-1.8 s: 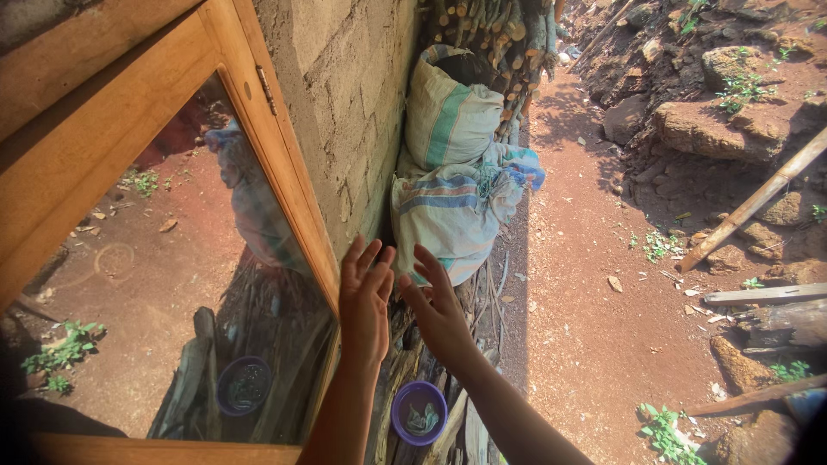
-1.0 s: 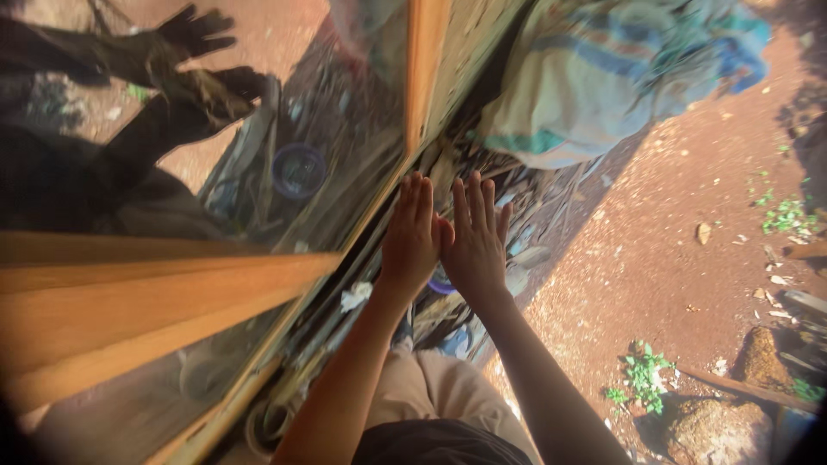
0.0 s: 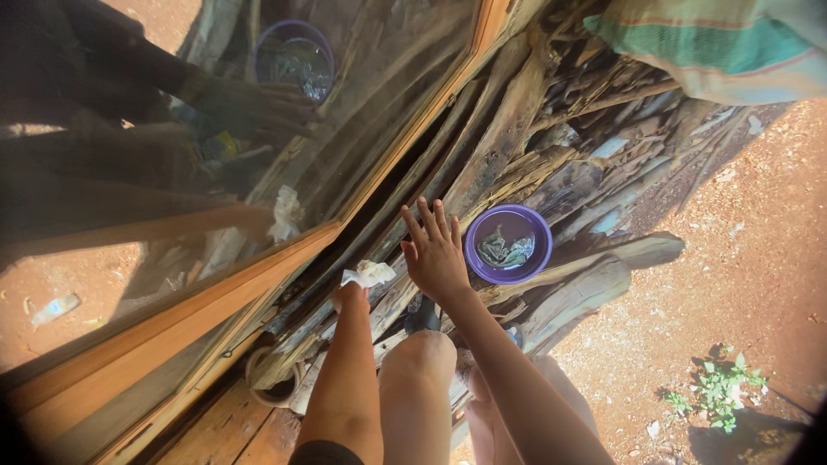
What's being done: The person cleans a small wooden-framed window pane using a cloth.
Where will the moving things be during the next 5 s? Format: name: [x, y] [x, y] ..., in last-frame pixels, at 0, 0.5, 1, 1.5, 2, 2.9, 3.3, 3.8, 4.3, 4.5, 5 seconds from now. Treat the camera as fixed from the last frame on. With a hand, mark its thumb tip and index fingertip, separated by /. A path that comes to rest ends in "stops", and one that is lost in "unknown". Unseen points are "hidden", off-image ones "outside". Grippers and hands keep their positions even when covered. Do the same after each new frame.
white wiping cloth: [355, 276] [356, 278] [428, 294] hidden hidden hidden hidden hidden hidden hidden hidden
left hand: [351, 280]/[353, 286] [334, 281]/[339, 287] [366, 308]/[359, 261] unknown
right hand: [406, 243]/[406, 206] [413, 253]/[412, 229] [475, 255]/[442, 201] unknown

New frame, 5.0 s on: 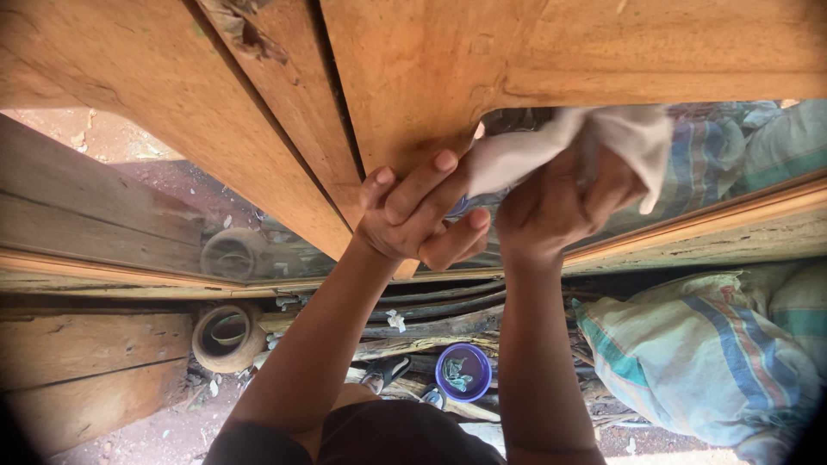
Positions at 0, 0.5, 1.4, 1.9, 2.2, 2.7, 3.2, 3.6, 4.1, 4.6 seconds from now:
white wiping cloth: [581, 142] [569, 140] [616, 142] [673, 132] [768, 135] outside outside outside outside outside
left hand: [470, 217]/[476, 211] [493, 252]/[519, 173] [579, 218]/[610, 152] [693, 208]/[726, 186] outside outside outside [814, 163]/outside outside [686, 158]/[746, 113]
right hand: [540, 146]/[564, 112] [496, 155]/[531, 119] [545, 154]/[586, 122] [552, 146]/[615, 111] [586, 132]/[687, 88] outside [743, 125]/[798, 106] outside [823, 117]/outside [792, 78]/outside

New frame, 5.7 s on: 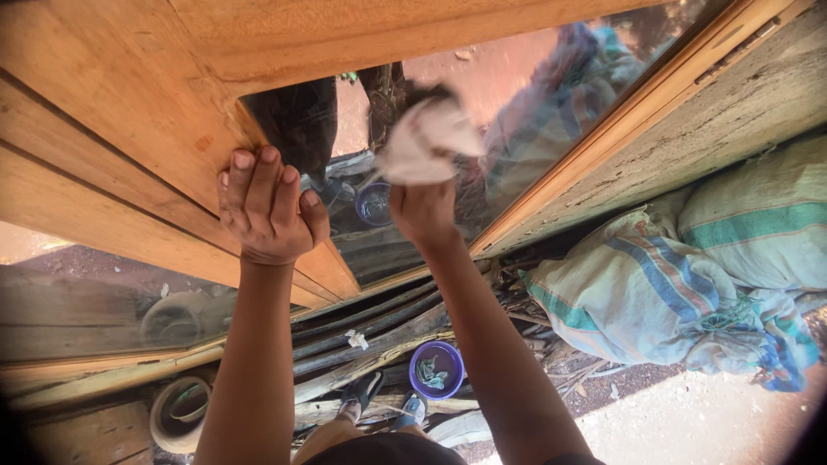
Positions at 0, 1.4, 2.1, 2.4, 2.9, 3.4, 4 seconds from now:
white wiping cloth: [426, 139] [346, 187] [292, 89] [309, 145] [350, 228] [358, 243] [365, 284]
left hand: [304, 193]/[288, 166] [302, 198]/[294, 165] [240, 139]/[249, 101] [270, 185]/[276, 160] [312, 250]/[308, 232] [320, 268]/[320, 247] [340, 315]/[338, 291]
right hand: [399, 168]/[404, 151] [323, 201]/[315, 189] [290, 120]/[258, 107] [295, 164]/[279, 160] [338, 251]/[329, 228] [355, 258]/[341, 248] [367, 295]/[353, 287]

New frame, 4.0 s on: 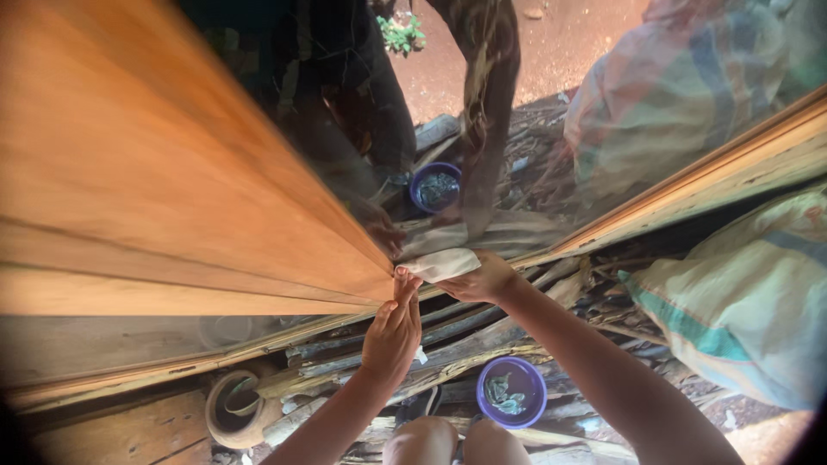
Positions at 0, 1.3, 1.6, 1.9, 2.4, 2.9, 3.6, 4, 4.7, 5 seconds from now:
white wiping cloth: [441, 265] [422, 295] [409, 295] [403, 295] [433, 318] [557, 345] [687, 408] hidden hidden hidden
left hand: [410, 306]/[407, 275] [395, 331]/[404, 306] [390, 334]/[398, 309] [399, 328]/[402, 309] [449, 350]/[450, 334] [522, 331]/[521, 315] [604, 409]/[651, 380] unknown
right hand: [441, 277]/[423, 266] [423, 305]/[404, 298] [418, 315]/[408, 304] [413, 311]/[411, 309] [466, 342]/[458, 332] [584, 377]/[573, 308] outside unknown

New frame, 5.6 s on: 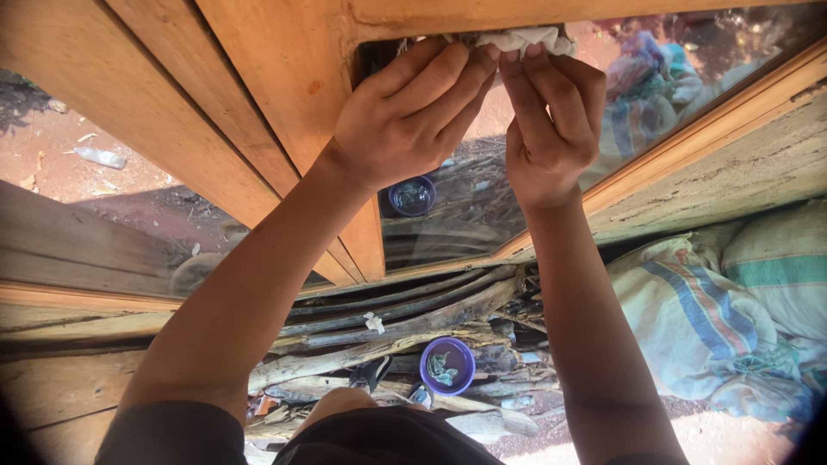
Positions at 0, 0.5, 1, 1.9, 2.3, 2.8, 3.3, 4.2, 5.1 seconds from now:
white wiping cloth: [514, 41] [490, 110] [485, 159] [464, 206] [458, 219] [437, 240] [419, 261] [394, 275] [438, 300]
left hand: [465, 89]/[479, 56] [452, 140]/[452, 122] [453, 184]/[454, 171] [435, 230]/[434, 216] [421, 236]/[428, 225] [409, 256]/[415, 243] [394, 285]/[401, 269] [373, 302]/[371, 290] [431, 320]/[433, 302]
right hand: [521, 73]/[502, 49] [486, 133]/[474, 115] [474, 173]/[470, 164] [449, 217]/[449, 210] [444, 230]/[447, 223] [432, 251]/[431, 245] [419, 270]/[419, 263] [405, 284]/[402, 275] [455, 303]/[447, 297]

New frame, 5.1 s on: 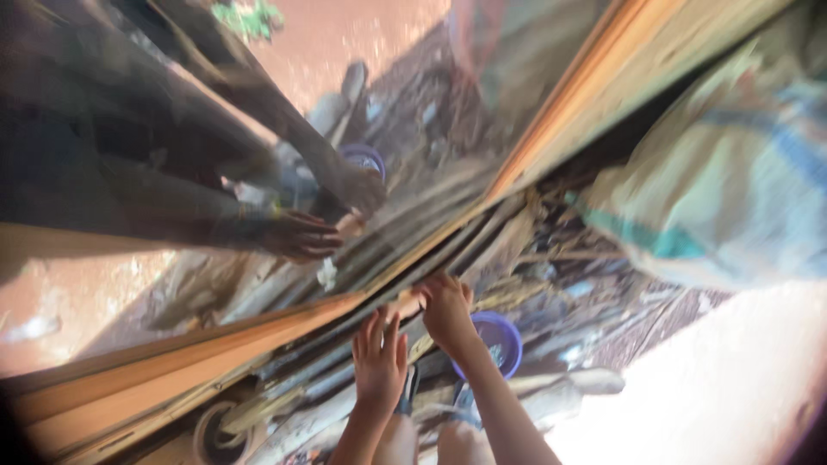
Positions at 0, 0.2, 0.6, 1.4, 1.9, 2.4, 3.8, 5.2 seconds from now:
white wiping cloth: [404, 305] [421, 314] [429, 332] hidden hidden hidden hidden [295, 242]
wooden-framed glass window sash: [310, 161] [310, 161] [310, 161] [310, 161] [429, 54] [438, 13] outside outside
left hand: [404, 336]/[395, 314] [418, 343]/[410, 325] [393, 362]/[385, 337] unknown
right hand: [429, 297]/[416, 294] [447, 302]/[440, 303] [459, 301]/[442, 287] unknown

